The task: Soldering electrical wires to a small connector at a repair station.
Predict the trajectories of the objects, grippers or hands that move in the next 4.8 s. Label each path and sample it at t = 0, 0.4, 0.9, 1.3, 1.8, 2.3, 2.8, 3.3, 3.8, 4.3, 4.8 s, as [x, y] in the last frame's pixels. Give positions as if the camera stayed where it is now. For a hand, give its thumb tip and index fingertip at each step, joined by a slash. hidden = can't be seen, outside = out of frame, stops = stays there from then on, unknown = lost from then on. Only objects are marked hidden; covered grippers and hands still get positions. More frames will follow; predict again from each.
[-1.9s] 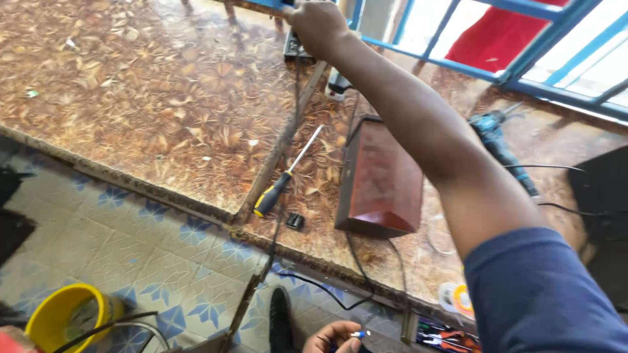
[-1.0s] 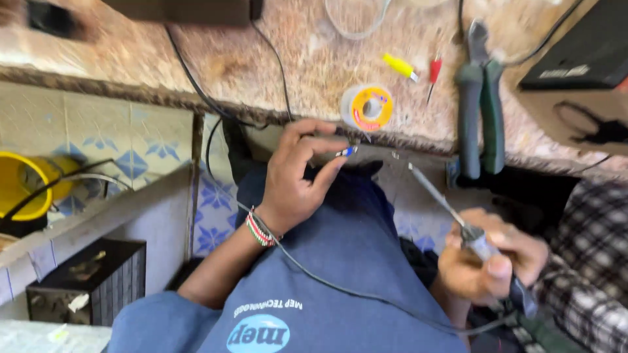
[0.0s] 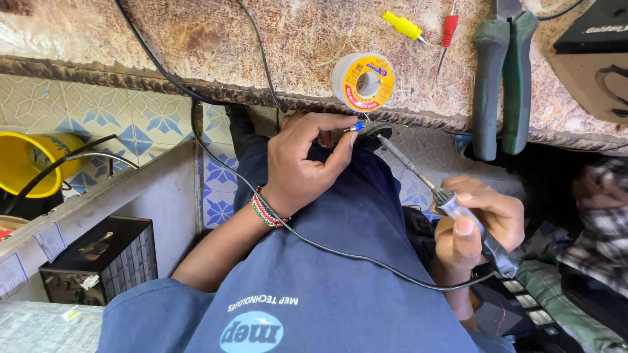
soldering iron with grey taped handle: [447, 204] [443, 201] [456, 116] [406, 82] [406, 72] [459, 229] [432, 201] [432, 196] [430, 195] stops
small blue and metal connector plug: [357, 126] [362, 126] [343, 128] [333, 133] [344, 135] [347, 134] stops
left hand: [352, 131]/[352, 123] [357, 133]/[354, 125] [339, 132]/[336, 127] [330, 136]/[327, 133] [342, 142]/[338, 135] [345, 138]/[341, 132] [347, 136]/[342, 129] stops
right hand: [467, 218]/[468, 201] [462, 217]/[465, 200] [420, 152]/[419, 125] [356, 111]/[379, 98] [360, 107]/[379, 82] [488, 266]/[489, 229] [443, 218]/[459, 203] [444, 213]/[458, 197] [440, 213]/[455, 198] stops

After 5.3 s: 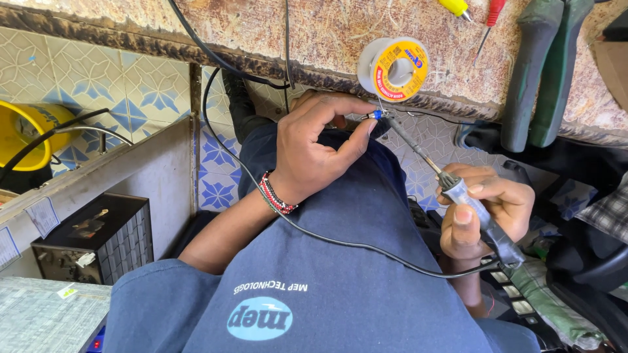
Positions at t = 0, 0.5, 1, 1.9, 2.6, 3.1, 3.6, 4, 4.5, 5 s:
soldering iron with grey taped handle: [453, 188] [452, 186] [451, 186] [450, 189] [453, 192] [459, 196] [460, 196] [451, 198] [440, 196] [437, 195]
right hand: [466, 206]/[480, 192] [464, 204]/[477, 190] [463, 206]/[476, 189] [463, 208]/[475, 193] [465, 212]/[479, 196] [472, 216]/[488, 199] [473, 214]/[488, 198] [462, 218]/[477, 202] [446, 216]/[457, 204] [438, 216]/[450, 204]

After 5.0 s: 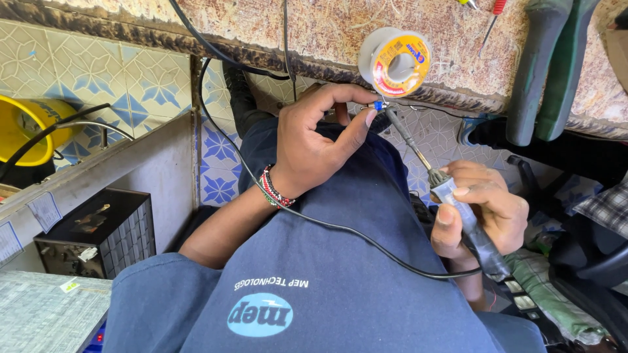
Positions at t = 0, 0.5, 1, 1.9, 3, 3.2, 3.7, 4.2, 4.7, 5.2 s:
soldering iron with grey taped handle: [444, 187] [441, 195] [509, 228] [467, 235] [506, 212] [503, 209] [487, 216] [456, 197] [450, 193] [460, 201]
small blue and metal connector plug: [379, 105] [382, 109] [359, 113] [399, 163] [380, 112] [378, 109] [383, 109] stops
left hand: [372, 112]/[371, 102] [375, 115]/[377, 105] [351, 118]/[352, 106] [384, 168]/[400, 152] [373, 119]/[375, 105] [370, 114]/[373, 103] [378, 115]/[376, 106] stops
right hand: [444, 209]/[456, 196] [438, 216]/[455, 204] [511, 258]/[537, 247] [419, 275]/[430, 251] [525, 304]/[510, 214] [517, 287]/[500, 214] [500, 252]/[505, 217] [466, 224]/[476, 202] [456, 219]/[462, 197] [467, 232]/[482, 208]

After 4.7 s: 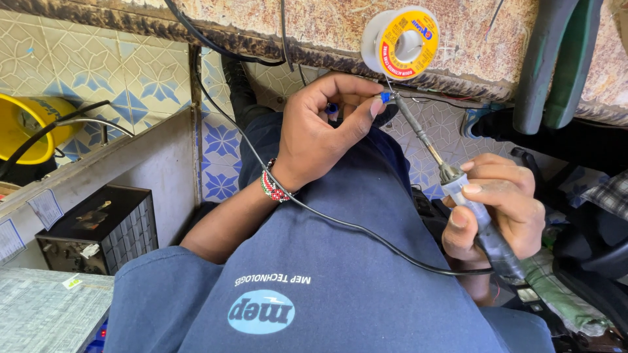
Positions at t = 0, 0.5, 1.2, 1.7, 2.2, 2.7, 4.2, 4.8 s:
soldering iron with grey taped handle: [454, 184] [465, 193] [465, 196] [445, 189] [443, 189] [441, 189] stops
right hand: [460, 211]/[467, 188] [472, 224]/[488, 199] [459, 214]/[487, 205] [440, 207]/[467, 201] [436, 208]/[465, 204] [432, 209]/[459, 206] stops

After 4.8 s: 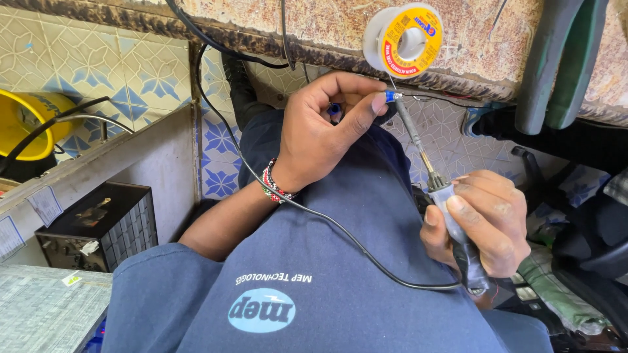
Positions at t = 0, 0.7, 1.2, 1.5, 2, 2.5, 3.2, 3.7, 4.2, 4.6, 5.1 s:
soldering iron with grey taped handle: [442, 192] [572, 214] [492, 169] [498, 163] [598, 158] [618, 139] [603, 139] [581, 142] [590, 142] [626, 154] [621, 158]
small blue and metal connector plug: [391, 96] [403, 122] [423, 202] [417, 195] [464, 203] [465, 178] [455, 144] [441, 139] [446, 144] [474, 150] [468, 162]
thin black cable with blue sleeve: [286, 51] [286, 43] [284, 51] [284, 66] [289, 69] [299, 84] [322, 84] [314, 84] [314, 87] [412, 159] [398, 164]
left hand: [386, 103]/[382, 92] [390, 124]/[395, 111] [414, 193]/[409, 182] [414, 179]/[407, 163] [368, 132]/[383, 127] [379, 159]/[394, 118] [411, 133]/[421, 119] [421, 149]/[427, 126] [426, 166]/[422, 129] [431, 172]/[432, 143] [430, 181]/[434, 161]
right hand: [433, 211]/[459, 207] [520, 246]/[542, 229] [457, 225]/[442, 214] [453, 218]/[437, 209] [479, 223]/[494, 213] [473, 185]/[533, 186] [457, 153]/[520, 161] [432, 152]/[510, 164] [440, 157]/[529, 169] [466, 161]/[567, 182] [457, 173]/[559, 190]

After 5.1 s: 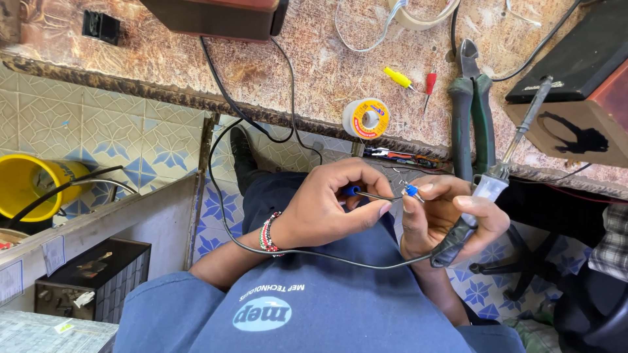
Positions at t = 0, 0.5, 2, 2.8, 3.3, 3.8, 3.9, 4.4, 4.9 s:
soldering iron with grey taped handle: [493, 182] [492, 188] [528, 236] [516, 248] [505, 235] [569, 348] [548, 347] [498, 342] [494, 339]
small blue and metal connector plug: [411, 191] [410, 200] [404, 234] [405, 241] [410, 245] [399, 240] [398, 237] [391, 236] [392, 234]
thin black cable with blue sleeve: [367, 195] [361, 196] [355, 235] [360, 246] [364, 249] [350, 253] [350, 249] [342, 248] [342, 246]
left hand: [389, 206]/[390, 193] [387, 205]/[385, 197] [389, 243]/[376, 237] [397, 261]/[385, 246] [398, 269]/[391, 257] [392, 261]/[374, 254] [392, 257]/[372, 251] [383, 253]/[366, 246] [382, 252]/[364, 246]
right hand: [405, 199]/[468, 206] [410, 207]/[468, 213] [471, 268]/[441, 241] [417, 264]/[470, 279] [424, 278]/[460, 287] [578, 322]/[563, 319] [560, 335]/[566, 317] [518, 295]/[544, 311] [516, 305]/[540, 309]

